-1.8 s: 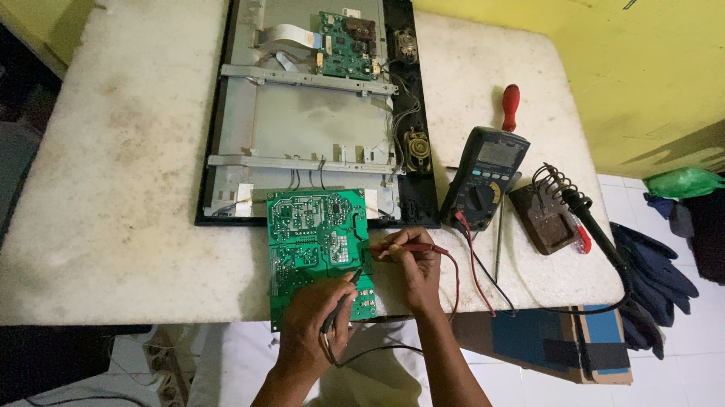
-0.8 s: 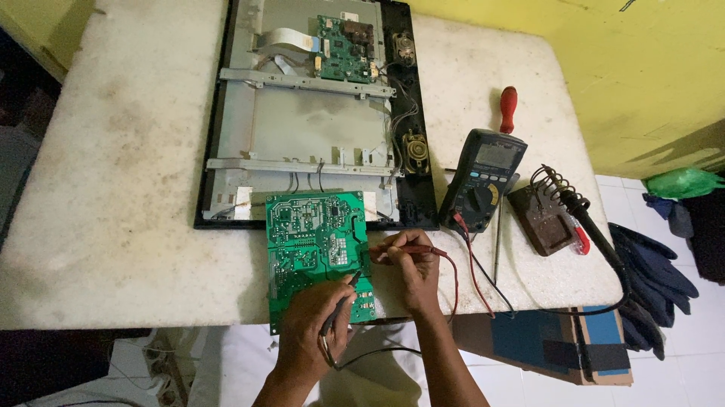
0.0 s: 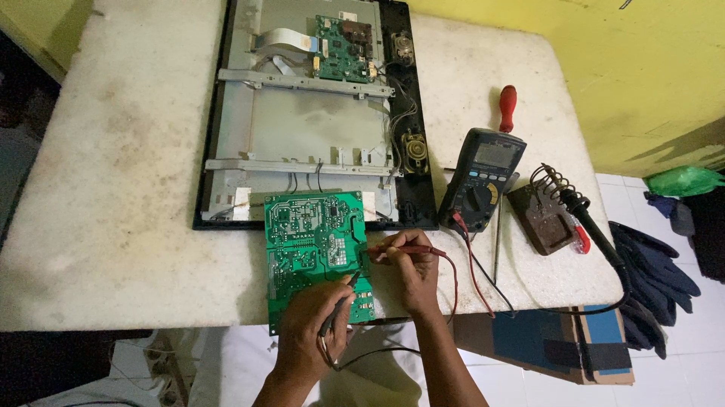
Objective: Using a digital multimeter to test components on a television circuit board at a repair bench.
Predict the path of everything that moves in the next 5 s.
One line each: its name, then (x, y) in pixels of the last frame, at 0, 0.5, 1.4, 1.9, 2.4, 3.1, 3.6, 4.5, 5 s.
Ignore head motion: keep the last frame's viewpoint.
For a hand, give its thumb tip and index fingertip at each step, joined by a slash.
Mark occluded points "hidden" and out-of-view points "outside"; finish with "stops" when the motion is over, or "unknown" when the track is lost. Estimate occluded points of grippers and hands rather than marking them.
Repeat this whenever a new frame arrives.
red multimeter probe: (406, 250) (397, 241) stops
black multimeter probe: (339, 304) (326, 274) (325, 269) stops
left hand: (348, 299)/(351, 293) (340, 274)/(339, 262) (338, 266)/(336, 255) (337, 265)/(336, 257) (337, 265)/(336, 255) (337, 266)/(339, 257) stops
right hand: (391, 249)/(394, 249) (390, 241)/(388, 236) (389, 245)/(382, 238) (388, 245)/(381, 237) (388, 245)/(379, 238) (387, 245)/(378, 242) (387, 245)/(378, 242) (388, 247)/(377, 245) (390, 242)/(380, 237)

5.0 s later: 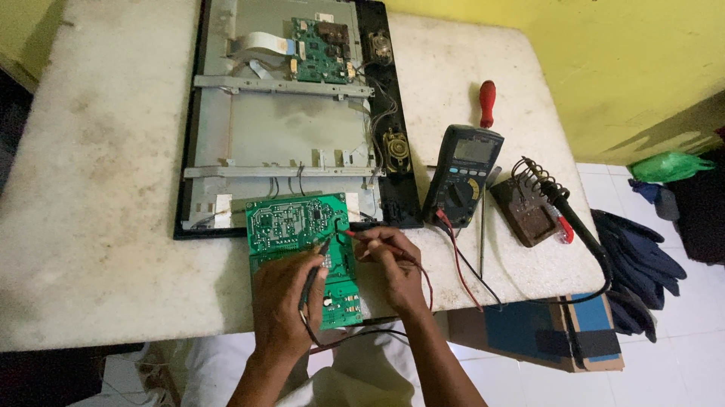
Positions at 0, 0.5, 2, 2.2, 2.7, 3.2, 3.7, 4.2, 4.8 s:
red multimeter probe: (375, 243) (377, 232) (374, 220) (374, 221) (399, 265) (386, 274) (387, 275) stops
black multimeter probe: (312, 274) (319, 274) (319, 272) (319, 272) (314, 289) (318, 299) stops
left hand: (322, 272)/(324, 262) (326, 274)/(329, 260) (322, 273)/(327, 266) (321, 273)/(326, 264) (324, 290)/(324, 274) (327, 299)/(329, 288) stops
right hand: (373, 243)/(363, 238) (366, 233)/(362, 229) (354, 221)/(351, 227) (356, 222)/(351, 226) (393, 266)/(386, 262) (376, 273)/(372, 268) stops

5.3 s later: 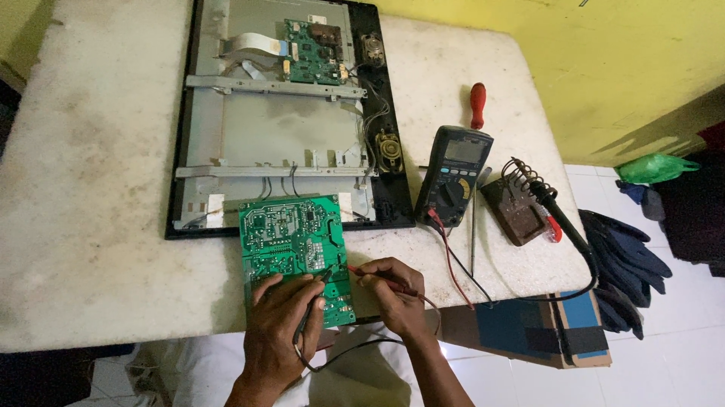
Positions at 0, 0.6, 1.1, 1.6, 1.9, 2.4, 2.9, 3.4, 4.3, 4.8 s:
red multimeter probe: (379, 280) (377, 255) (368, 249) (367, 249) (369, 250) (369, 250) (369, 250) (412, 254) (373, 287) (369, 286)
black multimeter probe: (310, 302) (316, 309) (314, 307) (313, 307) (315, 306) (314, 306) (314, 306) (276, 298) stops
left hand: (319, 301)/(323, 285) (327, 306)/(330, 288) (322, 305)/(327, 285) (320, 304)/(326, 288) (322, 304)/(328, 288) (323, 305)/(326, 289) (321, 303)/(326, 290) (289, 300)/(292, 280) stops
right hand: (366, 279)/(361, 274) (360, 254)/(360, 252) (354, 255)/(353, 253) (357, 252)/(354, 251) (356, 253)/(354, 252) (356, 252)/(355, 253) (357, 252)/(354, 253) (398, 254)/(396, 243) (349, 274)/(343, 265) (348, 275)/(345, 273)

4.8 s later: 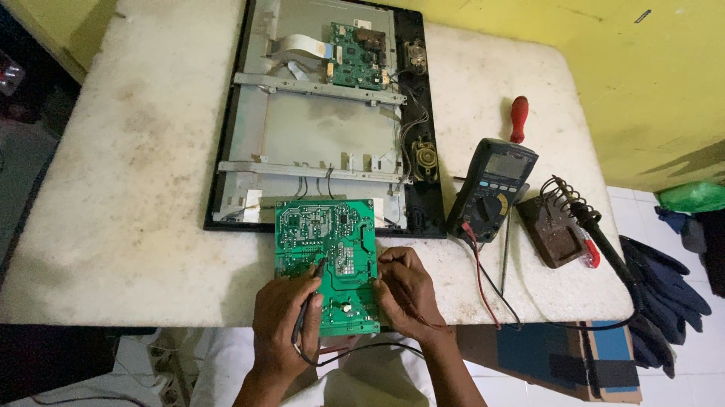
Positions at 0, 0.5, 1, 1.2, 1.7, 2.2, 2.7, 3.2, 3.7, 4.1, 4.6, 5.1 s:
red multimeter probe: (399, 295) (403, 294) (404, 293) (413, 286) (415, 256) (408, 253) (406, 251) (406, 249) stops
black multimeter probe: (307, 298) (307, 300) (308, 299) (305, 294) (331, 246) (338, 245) (338, 245) (341, 243) (341, 243) (341, 243) (341, 244) (335, 248)
left hand: (316, 301)/(318, 282) (314, 302)/(317, 283) (316, 301)/(317, 281) (317, 297)/(317, 279) (343, 245)/(341, 233) (350, 243)/(353, 230) (355, 243)/(359, 231) (358, 243)/(360, 233) (355, 242)/(361, 232) (356, 242)/(360, 233) (355, 241)/(361, 233) (352, 247)/(356, 239)
right hand: (379, 281)/(375, 280) (378, 281)/(380, 288) (380, 283)/(377, 281) (396, 277)/(381, 267) (402, 252)/(410, 248) (394, 248)/(398, 242) (393, 246)/(395, 241) (393, 242)/(393, 239) stops

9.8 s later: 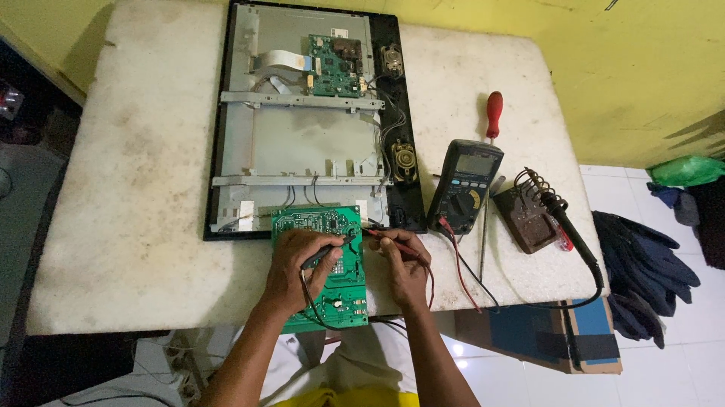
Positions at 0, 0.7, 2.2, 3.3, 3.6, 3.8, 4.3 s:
red multimeter probe: (393, 242) (393, 242) (400, 287) stops
black multimeter probe: (323, 251) (329, 251) (327, 301) stops
left hand: (338, 250)/(343, 241) (343, 251)/(347, 242) (340, 300)/(346, 293) stops
right hand: (384, 239)/(384, 236) (381, 238)/(380, 235) (390, 283)/(388, 279) (390, 283)/(386, 282) (389, 285)/(386, 283) (391, 283)/(387, 283) (394, 278)/(389, 280)

